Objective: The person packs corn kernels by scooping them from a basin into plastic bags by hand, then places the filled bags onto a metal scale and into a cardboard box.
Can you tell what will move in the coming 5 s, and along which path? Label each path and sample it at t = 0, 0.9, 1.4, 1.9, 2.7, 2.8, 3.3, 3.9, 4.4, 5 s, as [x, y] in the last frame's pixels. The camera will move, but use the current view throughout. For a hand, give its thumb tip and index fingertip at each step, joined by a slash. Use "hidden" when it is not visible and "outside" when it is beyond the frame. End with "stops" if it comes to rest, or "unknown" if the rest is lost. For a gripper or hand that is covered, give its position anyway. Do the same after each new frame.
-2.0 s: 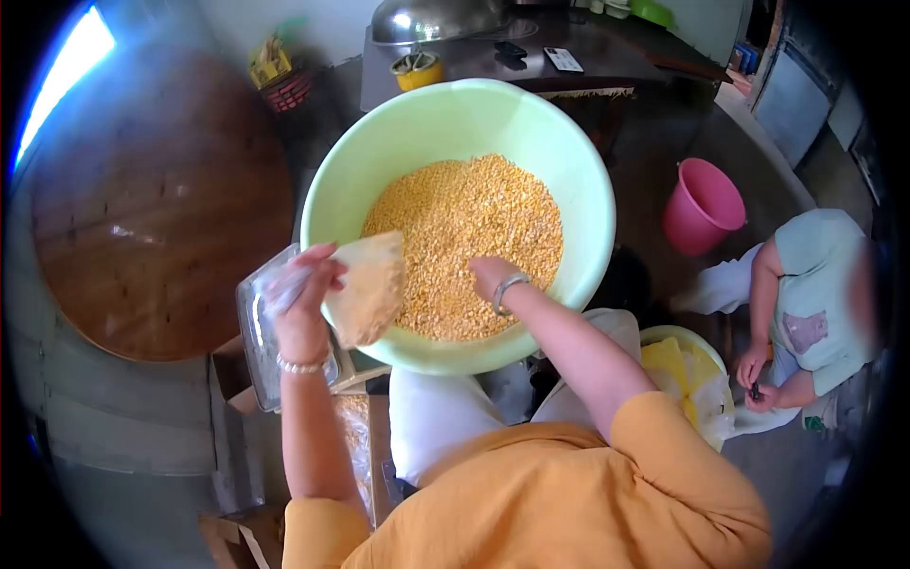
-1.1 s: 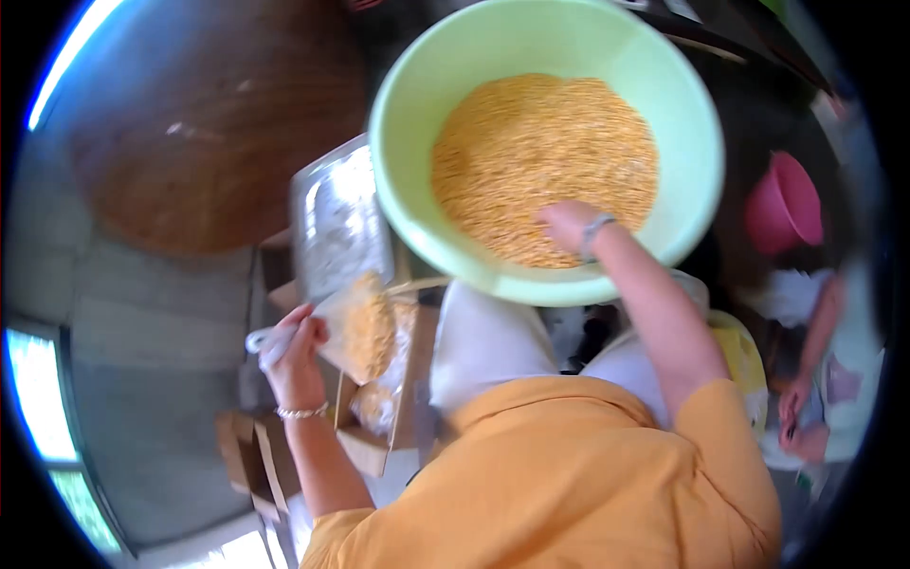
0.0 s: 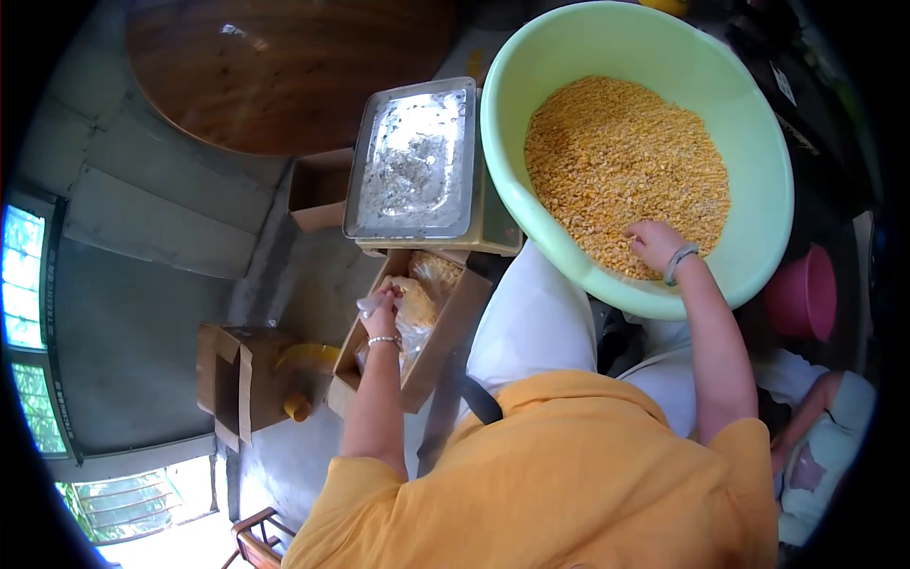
tied plastic bag of corn: [409, 302] [422, 287] [423, 286] [418, 279] [425, 276] [434, 276] hidden hidden [449, 297] [449, 297]
clear open plastic bag: hidden hidden hidden hidden hidden hidden [705, 425] [768, 403] [768, 326] [753, 323]
left hand: [390, 292]/[388, 283] [418, 317]/[421, 316] [437, 311]/[434, 308] [427, 308]/[427, 313] [443, 278]/[443, 297] [451, 281]/[455, 298] [431, 250]/[428, 244] [639, 312]/[646, 308] [769, 336]/[766, 336] [748, 266]/[751, 274]
right hand: [635, 243]/[629, 238] [630, 245]/[625, 243] [657, 261]/[645, 250] [786, 364]/[783, 356] [686, 395]/[689, 395] [683, 397]/[685, 400] [700, 442]/[701, 439] [774, 410]/[782, 398] [765, 356]/[769, 353] [773, 346]/[785, 332]

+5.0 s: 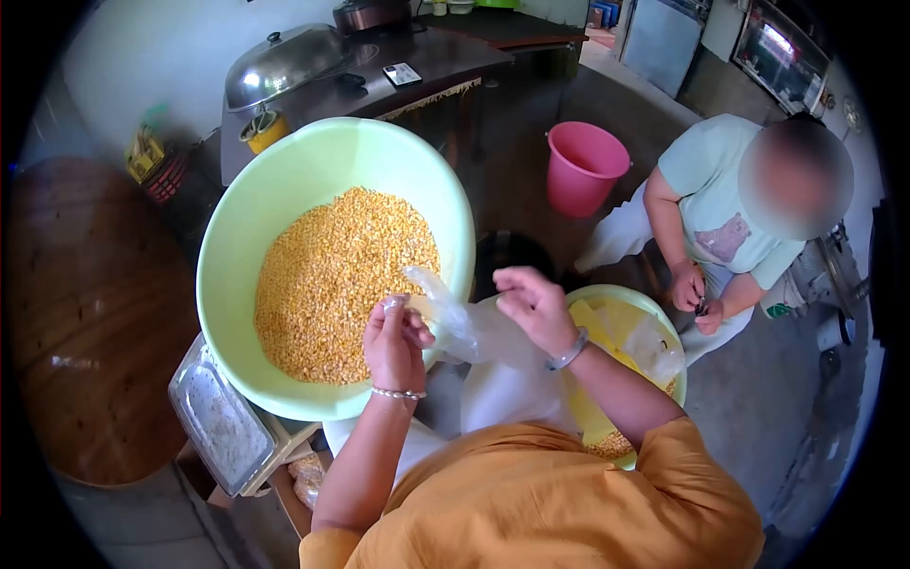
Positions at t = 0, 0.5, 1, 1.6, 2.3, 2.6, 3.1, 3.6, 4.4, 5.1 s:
clear open plastic bag: [452, 319] [496, 336] [449, 309] [375, 311] [331, 335] [333, 333] [329, 339] [333, 335] [341, 332] [346, 330]
left hand: [395, 300]/[407, 299] [400, 314]/[413, 326] [389, 332]/[368, 312] [329, 298]/[331, 300] [310, 344]/[297, 339] [335, 348]/[334, 341] [350, 379]/[343, 345] [352, 368]/[337, 344] [308, 349]/[306, 349] [320, 339]/[308, 350]
right hand: [502, 300]/[500, 277] [461, 352]/[456, 348] [498, 304]/[461, 255] [437, 300]/[417, 294] [359, 346]/[339, 348] [362, 347]/[346, 354] [355, 320]/[338, 318] [366, 338]/[348, 346] [354, 351]/[352, 352] [352, 252]/[350, 230]

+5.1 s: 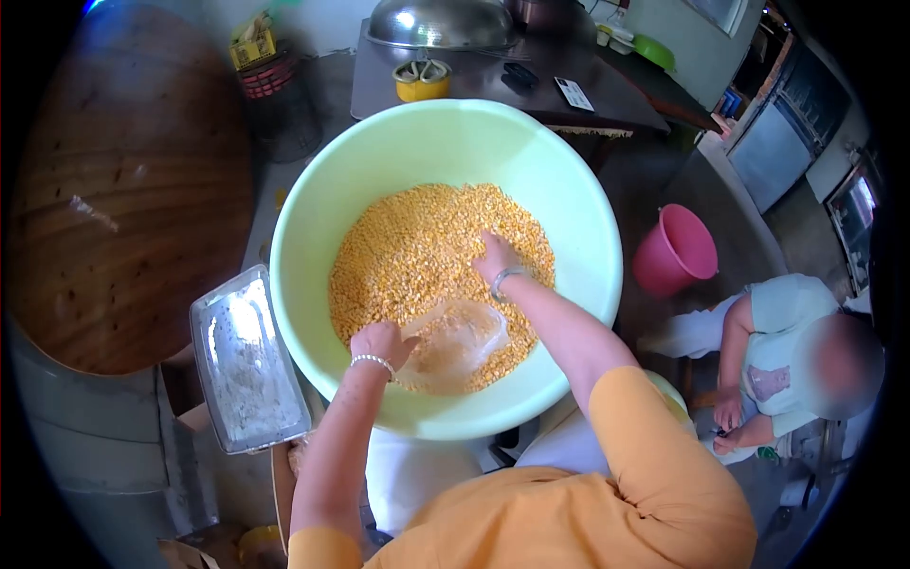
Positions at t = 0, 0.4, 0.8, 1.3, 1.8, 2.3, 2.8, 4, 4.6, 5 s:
clear open plastic bag: [452, 343] [441, 348] [449, 345] [442, 357] [442, 348] [451, 353] [455, 346] [438, 356] [441, 345] [446, 354]
left hand: [416, 339]/[393, 342] [407, 327]/[393, 341] [407, 337]/[394, 345] [406, 330]/[391, 340] [403, 346]/[389, 345] [439, 362]/[435, 335] [414, 355]/[391, 326] [390, 354]/[390, 353] [396, 357]/[391, 356] [408, 358]/[393, 356]
right hand: [476, 257]/[481, 232] [437, 288]/[436, 273] [440, 274]/[448, 274] [418, 328]/[429, 340] [466, 379]/[462, 382] [459, 343]/[444, 338] [485, 267]/[487, 262] [419, 329]/[426, 338] [452, 389]/[452, 388] [451, 357]/[445, 352]

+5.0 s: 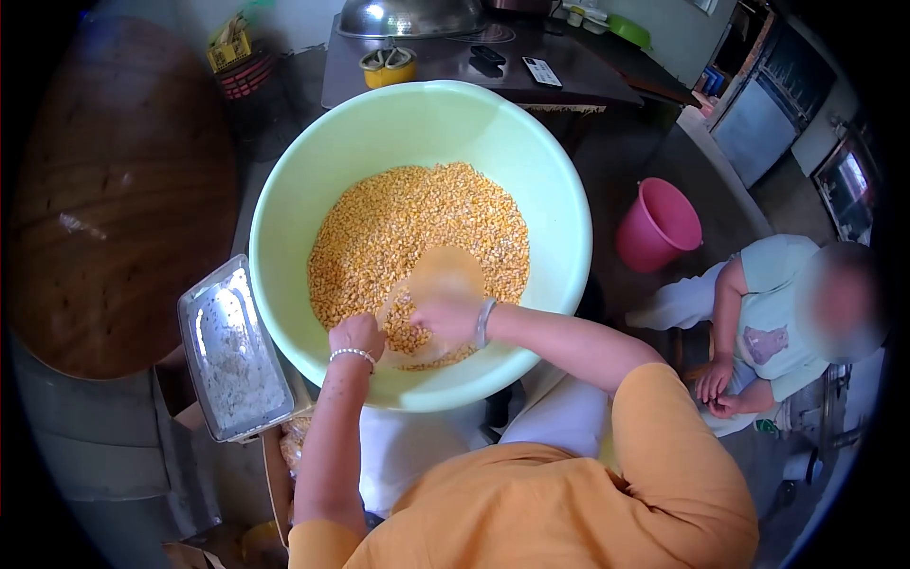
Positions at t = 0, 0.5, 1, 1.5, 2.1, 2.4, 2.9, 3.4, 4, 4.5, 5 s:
right hand: [424, 328]/[419, 324] [477, 285]/[478, 283] [431, 263]/[432, 247] [414, 271]/[421, 269] [384, 303]/[396, 312] [420, 309]/[419, 311] [453, 346]/[456, 344] [419, 281]/[408, 281] [362, 249]/[368, 216] [371, 254]/[375, 249] [394, 221]/[407, 232]

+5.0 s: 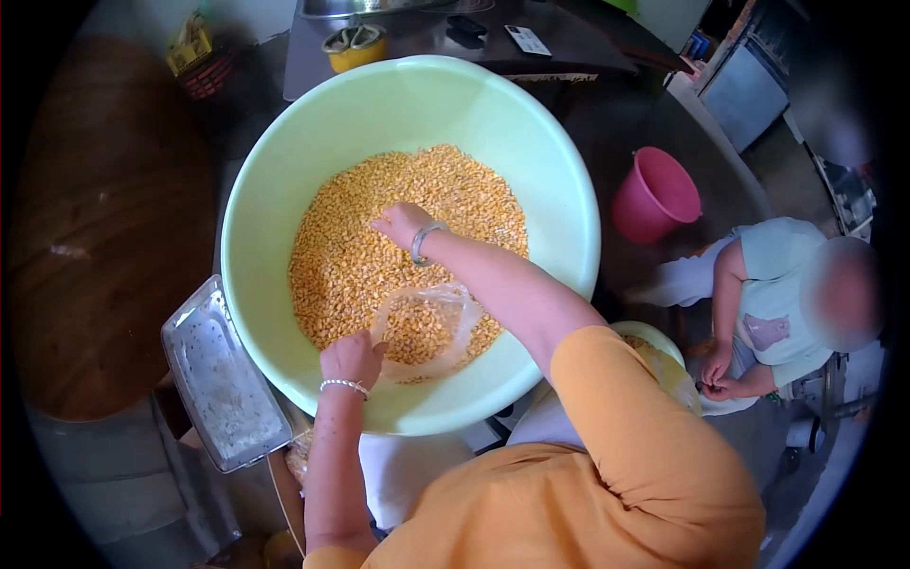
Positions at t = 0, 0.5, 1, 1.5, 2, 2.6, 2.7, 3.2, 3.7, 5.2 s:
clear open plastic bag: [422, 331] [416, 342] [419, 335] [420, 339] [420, 339] [422, 352] [423, 346] [418, 340] stops
left hand: [383, 347]/[367, 349] [369, 335]/[364, 339] [383, 348]/[369, 345] [383, 346]/[372, 338] [376, 338]/[369, 342] [381, 347]/[369, 344] [375, 346]/[367, 344] [370, 346]/[366, 349] [379, 349]/[367, 350] [378, 356]/[367, 349]
right hand: [375, 223]/[391, 233] [389, 316]/[403, 321] [439, 346]/[432, 333] [452, 379]/[447, 370] [436, 383]/[431, 371] [406, 348]/[398, 340] [399, 311]/[393, 304] [326, 294]/[308, 261] [332, 280]/[344, 273] [438, 345]/[428, 350]

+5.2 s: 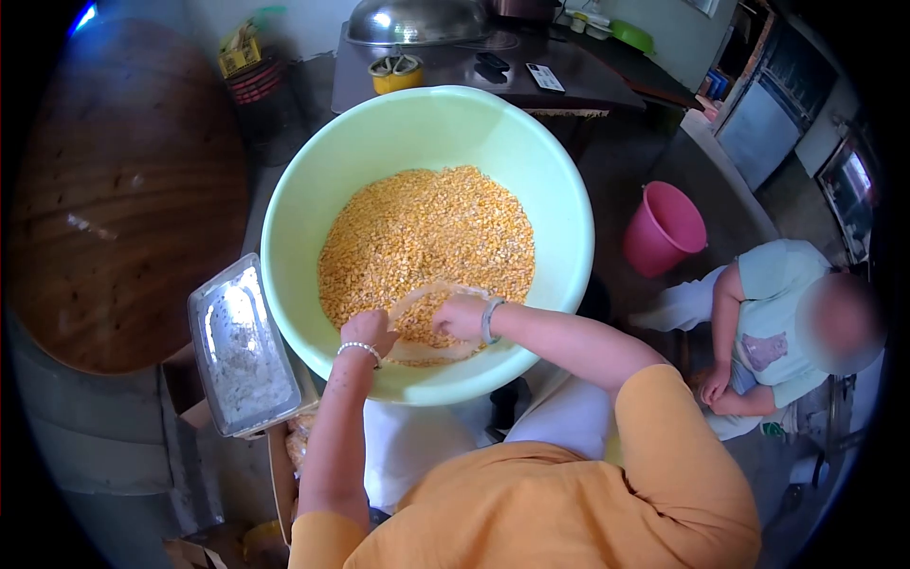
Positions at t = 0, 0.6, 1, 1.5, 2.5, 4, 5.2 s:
right hand: [447, 329]/[438, 334] [433, 224]/[425, 212] [393, 259]/[404, 238] [391, 262]/[403, 262] [422, 325]/[414, 322] [451, 306]/[442, 309] [383, 283]/[391, 281]

